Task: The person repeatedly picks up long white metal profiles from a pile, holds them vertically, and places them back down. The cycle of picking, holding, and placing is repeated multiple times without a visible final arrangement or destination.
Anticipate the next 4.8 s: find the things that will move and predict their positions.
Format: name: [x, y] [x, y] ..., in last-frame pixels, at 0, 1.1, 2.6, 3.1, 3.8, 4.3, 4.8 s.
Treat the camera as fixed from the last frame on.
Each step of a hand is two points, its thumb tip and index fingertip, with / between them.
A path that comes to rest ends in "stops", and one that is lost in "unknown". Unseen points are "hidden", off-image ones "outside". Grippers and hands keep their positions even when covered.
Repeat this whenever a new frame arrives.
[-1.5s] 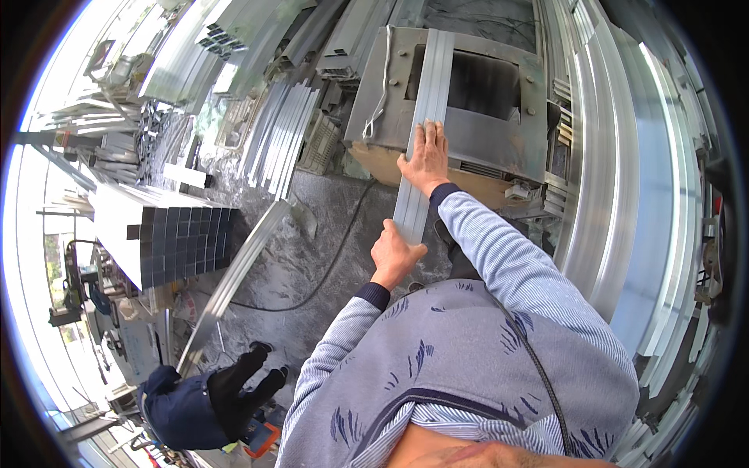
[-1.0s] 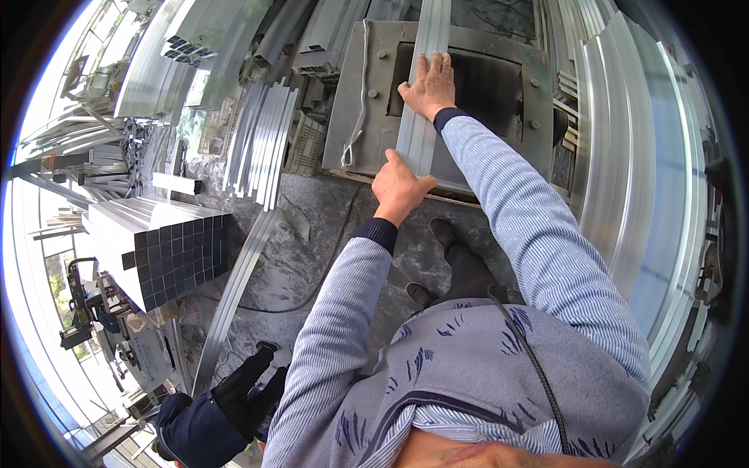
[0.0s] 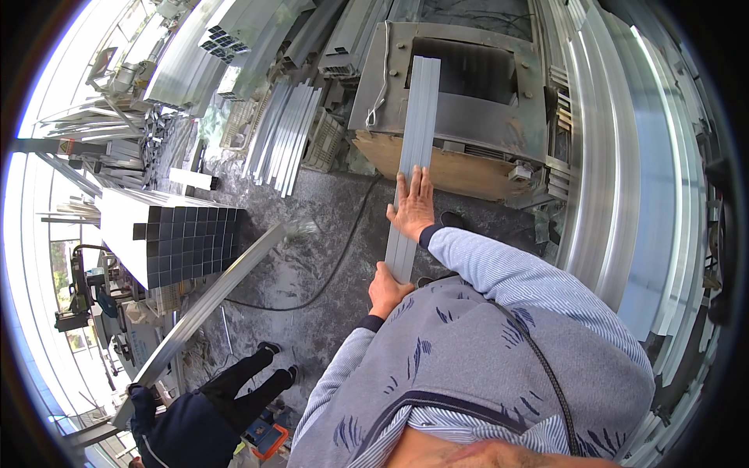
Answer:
ribbed silver aluminum profile: [413, 167] [430, 84] [431, 126] [445, 63] [429, 112] [422, 164] [422, 79]
left hand: [409, 283]/[387, 272] [434, 179]/[407, 163] [430, 207]/[422, 206] [456, 125]/[428, 117] [435, 220]/[407, 200] [415, 275]/[392, 263] [423, 177]/[398, 164]
right hand: [392, 206]/[402, 172] [416, 100]/[427, 73] [426, 133]/[439, 100] [436, 59]/[446, 35] [417, 139]/[426, 107] [395, 210]/[409, 174] [400, 112]/[411, 80]

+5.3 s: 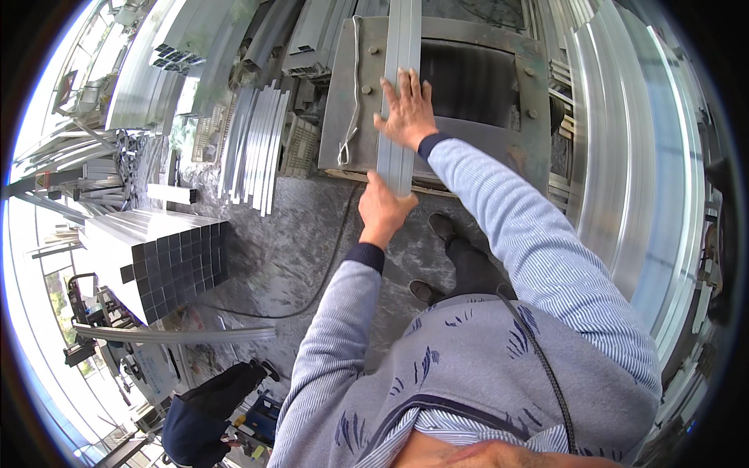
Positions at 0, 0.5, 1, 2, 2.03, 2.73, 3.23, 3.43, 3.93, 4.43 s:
ribbed silver aluminum profile: [400, 84] [401, 157] [401, 221] [391, 252] [390, 253] [394, 249] [398, 243] [400, 212] [414, 93] [402, 127]
left hand: [412, 197]/[379, 182] [408, 280]/[379, 267] [397, 324]/[372, 312] [367, 336]/[365, 322] [367, 336]/[366, 323] [382, 343]/[385, 328] [397, 339]/[395, 329] [401, 319]/[398, 308] [417, 181]/[412, 176] [407, 237]/[403, 229]
right hand: [378, 115]/[385, 79] [379, 208]/[385, 168] [374, 265]/[384, 226] [383, 278]/[383, 274] [381, 279]/[382, 274] [391, 282]/[398, 268] [386, 276]/[395, 237] [379, 249]/[391, 211] [395, 90]/[408, 59] [384, 149]/[393, 113]

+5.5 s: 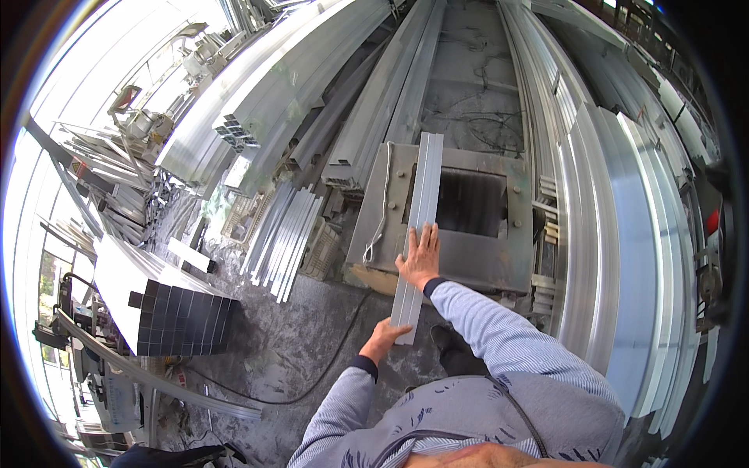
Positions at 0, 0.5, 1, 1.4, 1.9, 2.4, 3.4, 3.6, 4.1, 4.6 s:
ribbed silver aluminum profile: [420, 235] [432, 212] [418, 276] [406, 305] [415, 254] [428, 195] [402, 309] [406, 269] [435, 189] [424, 259]
left hand: [410, 327]/[408, 322] [423, 295]/[420, 290] [403, 363]/[402, 357] [394, 394]/[392, 386] [402, 349]/[417, 346] [428, 278]/[399, 264] [397, 402]/[376, 392] [400, 373]/[380, 361] [431, 270]/[406, 255] [417, 361]/[392, 346]
right hand: [401, 256]/[413, 227] [416, 226]/[429, 199] [397, 296]/[413, 267] [386, 329]/[400, 298] [406, 267]/[426, 236] [407, 215]/[419, 186] [378, 355]/[391, 322] [381, 319]/[396, 285] [414, 208]/[428, 180] [400, 301]/[415, 269]

